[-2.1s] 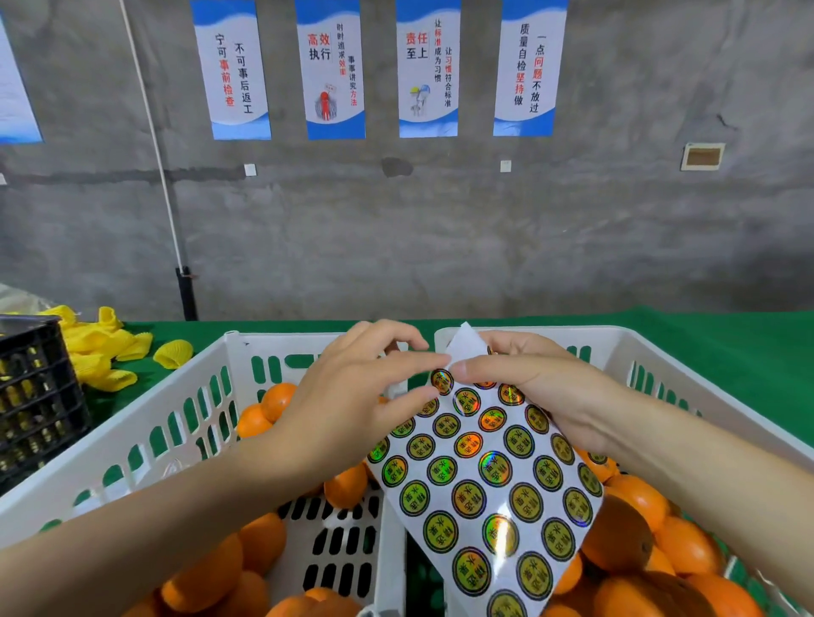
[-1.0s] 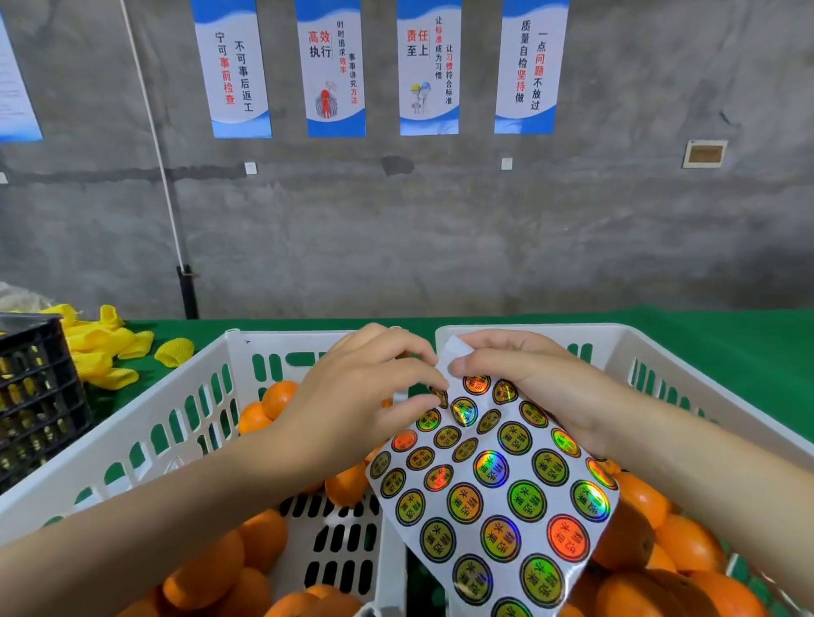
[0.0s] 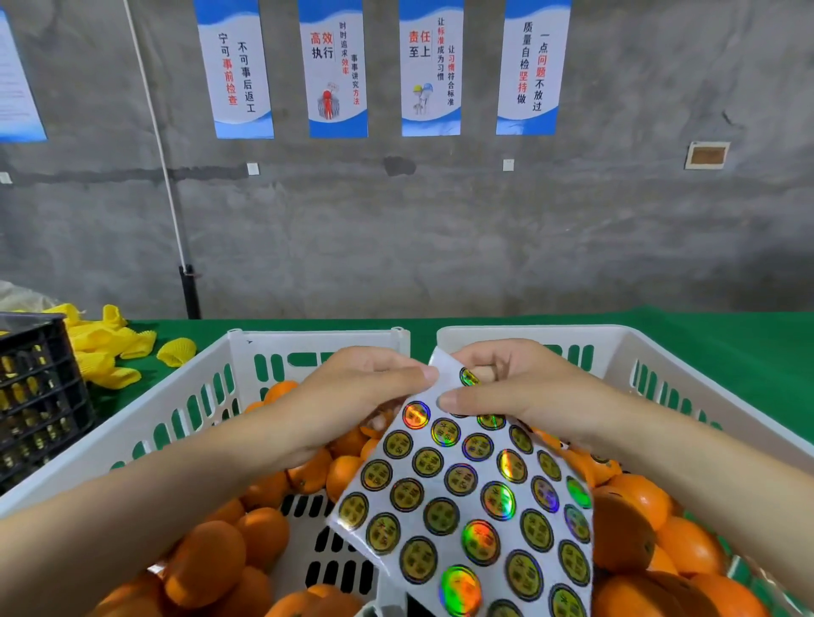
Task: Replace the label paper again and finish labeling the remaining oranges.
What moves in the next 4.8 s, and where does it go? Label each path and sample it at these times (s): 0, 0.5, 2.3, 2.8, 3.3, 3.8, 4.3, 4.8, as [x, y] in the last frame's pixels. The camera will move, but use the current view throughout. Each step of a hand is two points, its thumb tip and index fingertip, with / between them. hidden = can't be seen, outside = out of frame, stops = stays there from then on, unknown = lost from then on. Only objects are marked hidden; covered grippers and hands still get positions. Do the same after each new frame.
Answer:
sheet of holographic stickers: [468, 494] [462, 459] [565, 539] [556, 538] [565, 541] [534, 511] [526, 520] [533, 525]
orange: [262, 537] [262, 537] [262, 537] [287, 496] [305, 466] [400, 388] [409, 400] [405, 396]
round holographic sticker: hidden [442, 392] [430, 398] [421, 414] [428, 421] [447, 370] [437, 374] [432, 372]
left hand: [441, 369]/[439, 387] [433, 368]/[442, 382] [389, 363]/[403, 407] unknown
right hand: [441, 404]/[427, 372] [434, 395]/[433, 330] [434, 385]/[505, 424] [427, 405]/[499, 440] [433, 409]/[477, 445] [452, 368]/[461, 381] [442, 384]/[433, 383] [438, 403]/[420, 392]

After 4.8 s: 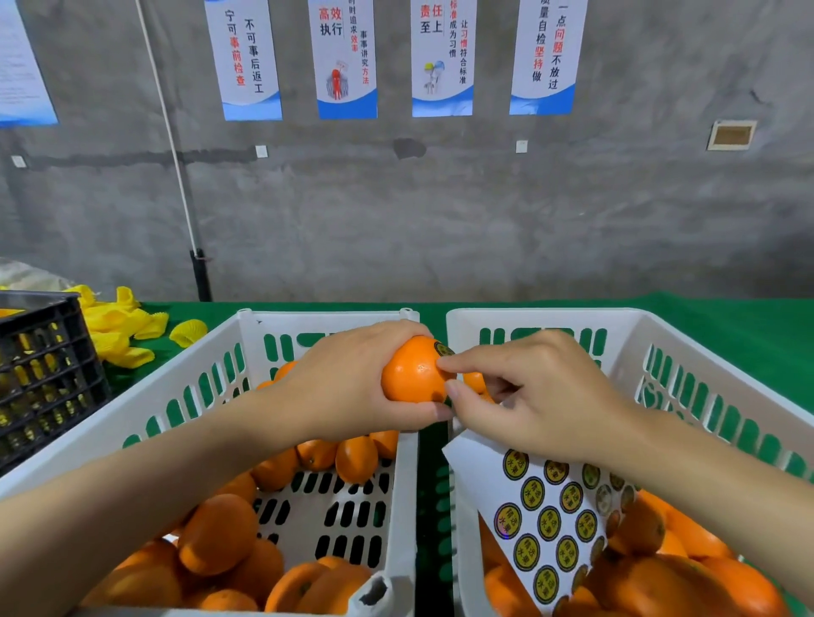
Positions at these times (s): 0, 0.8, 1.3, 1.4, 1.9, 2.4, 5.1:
sheet of holographic stickers: [544, 502] [530, 486] [539, 477] [539, 479] [477, 372] [490, 378] [559, 505]
orange: [416, 371] [479, 383] hidden hidden hidden hidden hidden
round holographic sticker: hidden hidden hidden hidden hidden [456, 330] [431, 371]
left hand: [454, 414]/[446, 341] [458, 404]/[495, 350] [506, 415]/[504, 431] [510, 438]/[509, 453] [447, 339]/[456, 354] [450, 332]/[470, 367] [291, 484]/[292, 431]
right hand: [449, 380]/[430, 370] [487, 318]/[485, 374] [494, 290]/[500, 352] [492, 290]/[500, 350] [461, 349]/[452, 334] [456, 340]/[451, 322] [449, 358]/[499, 409]

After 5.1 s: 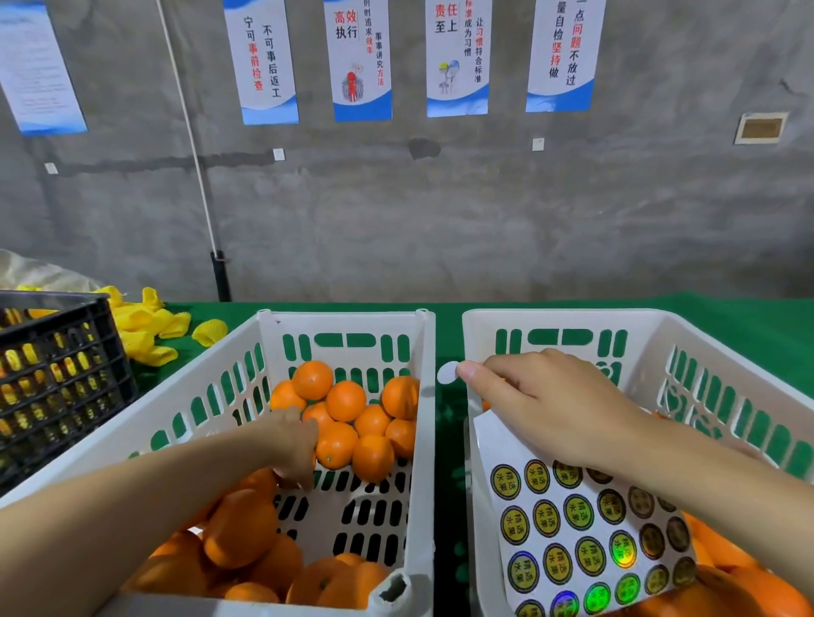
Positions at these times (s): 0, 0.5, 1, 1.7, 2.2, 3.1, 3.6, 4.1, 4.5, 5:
sheet of holographic stickers: [579, 509] [584, 518] [584, 519] [582, 470] [574, 468] [567, 487] [567, 462] [582, 478] [578, 476] [543, 410]
orange: hidden [296, 460] [297, 459] [441, 353] [445, 359] [445, 361] [468, 369] [490, 407] hidden hidden
round holographic sticker: [448, 371] [449, 378] [449, 382] [494, 335] [476, 337] [469, 342] [498, 346] hidden hidden hidden
round holographic sticker: hidden hidden hidden [505, 436] [503, 439] [511, 480] [518, 434] [514, 421] [515, 418] [480, 368]
left hand: [309, 482]/[310, 429] [296, 463]/[286, 453] [298, 463]/[301, 443] [446, 394]/[450, 312] [451, 405]/[453, 315] [459, 406]/[455, 316] [483, 417]/[489, 322] [472, 386]/[522, 386] [503, 390]/[516, 442] [479, 366]/[474, 402]
right hand: [466, 359]/[517, 410] [468, 364]/[516, 415] [464, 366]/[517, 419] [498, 324]/[495, 334] [483, 339]/[484, 344] [493, 357]/[459, 357] [530, 304]/[496, 312] [530, 306]/[509, 308] [536, 306]/[510, 302] [497, 325]/[485, 308]

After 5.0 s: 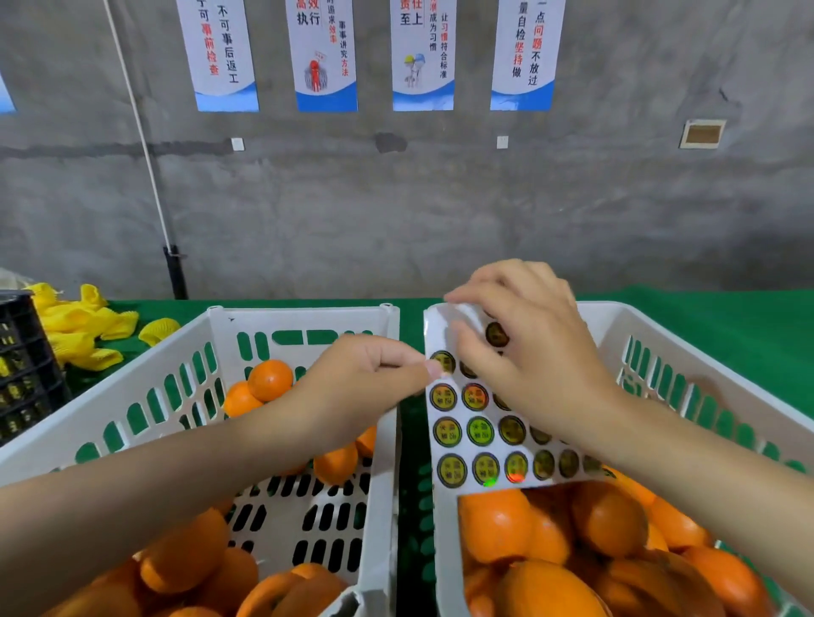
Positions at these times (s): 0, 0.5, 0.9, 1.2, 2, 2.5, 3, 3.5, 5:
sheet of holographic stickers: [506, 405] [491, 396] [488, 393] [489, 399] [476, 393] [468, 393] [487, 429] [521, 473] [552, 493]
orange: [334, 463] [334, 463] [334, 463] [334, 463] [334, 463] [334, 463] [334, 463] [334, 463] [329, 440]
round holographic sticker: [443, 363] [431, 365] [429, 362] [430, 364] [428, 358] [427, 361] [437, 326] [447, 292] [435, 332]
left hand: [441, 361]/[436, 399] [417, 371]/[419, 386] [415, 365]/[408, 392] [409, 367]/[437, 363] [415, 358]/[428, 270] [415, 356]/[449, 281] [412, 349]/[435, 339] [444, 397]/[465, 401] [343, 457]/[327, 437]
right hand: [459, 318]/[447, 301] [434, 360]/[431, 334] [441, 359]/[434, 353] [442, 361]/[439, 364] [436, 365]/[430, 342] [436, 365]/[440, 359] [423, 368]/[426, 372] [450, 315]/[442, 286] [452, 363]/[425, 324]

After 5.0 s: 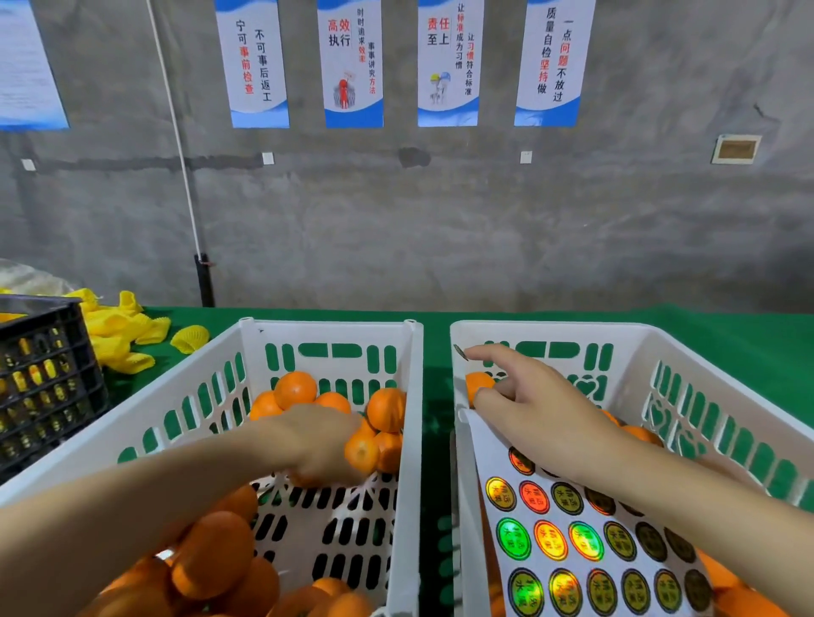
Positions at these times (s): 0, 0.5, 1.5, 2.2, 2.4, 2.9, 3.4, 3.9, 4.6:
sheet of holographic stickers: [579, 522] [570, 505] [557, 474] [544, 463] [539, 464] [500, 413] [500, 428] stops
orange: [352, 454] [418, 362] [425, 376] [481, 395] hidden hidden hidden hidden hidden
round holographic sticker: [460, 352] [449, 356] [437, 378] hidden hidden hidden hidden hidden hidden
round holographic sticker: hidden hidden [509, 448] [494, 436] [485, 432] [455, 364] [455, 370] [453, 377] [453, 382]
left hand: [365, 472]/[349, 451] [423, 406]/[431, 326] [446, 363]/[440, 329] [471, 372]/[502, 407] [505, 437]/[515, 460] [458, 373]/[465, 397] [440, 376]/[443, 407] [440, 376]/[455, 396] [444, 378]/[449, 394]
right hand: [477, 385]/[450, 344] [478, 356]/[450, 348] [510, 336]/[479, 327] [507, 326]/[480, 331] [505, 324]/[479, 322] [481, 353]/[473, 346] [466, 374]/[458, 352] [471, 375]/[462, 369] [468, 385]/[470, 387]

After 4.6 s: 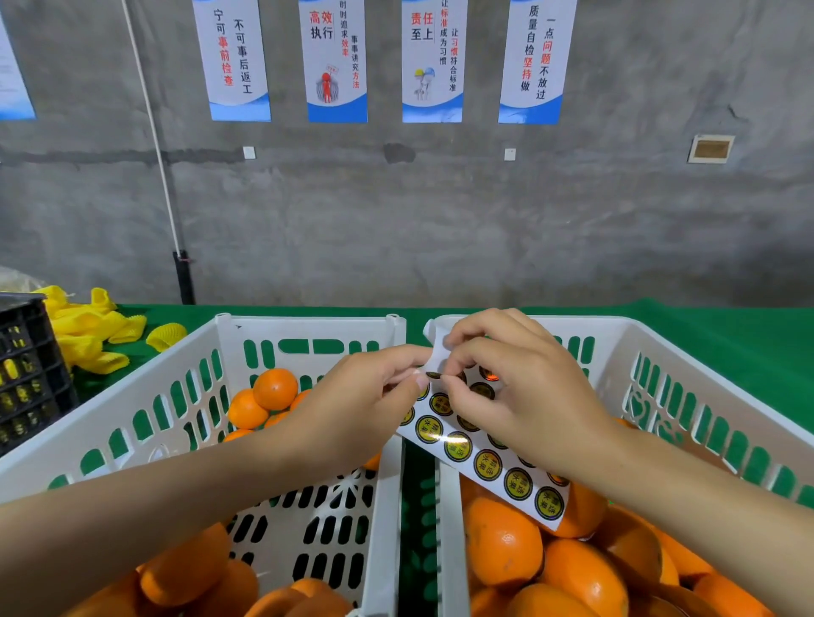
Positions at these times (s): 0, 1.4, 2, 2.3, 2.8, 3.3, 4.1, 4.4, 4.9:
sheet of holographic stickers: [483, 426] [566, 524] [567, 525] [563, 513] [555, 510] [558, 512] [553, 504] [544, 491] [538, 483]
orange: hidden [294, 463] [292, 430] [364, 338] [408, 372] [420, 375] [443, 389] [444, 385] hidden
round holographic sticker: [434, 375] [427, 365] [431, 365] [436, 370] [427, 374] [438, 388] [453, 376] [459, 371] hidden
left hand: [425, 372]/[430, 387] [295, 489]/[300, 449] [328, 435]/[302, 410] [390, 369]/[362, 307] [425, 416]/[414, 330] [431, 419]/[428, 331] [468, 431]/[463, 339] [462, 425]/[455, 330] [432, 359]/[471, 372]
right hand: [449, 378]/[451, 379] [452, 399]/[424, 370] [455, 394]/[426, 369] [444, 370]/[440, 376] [439, 363]/[434, 371] [437, 367]/[444, 337] [436, 367]/[443, 333] [455, 331]/[457, 326] [488, 299]/[476, 331]

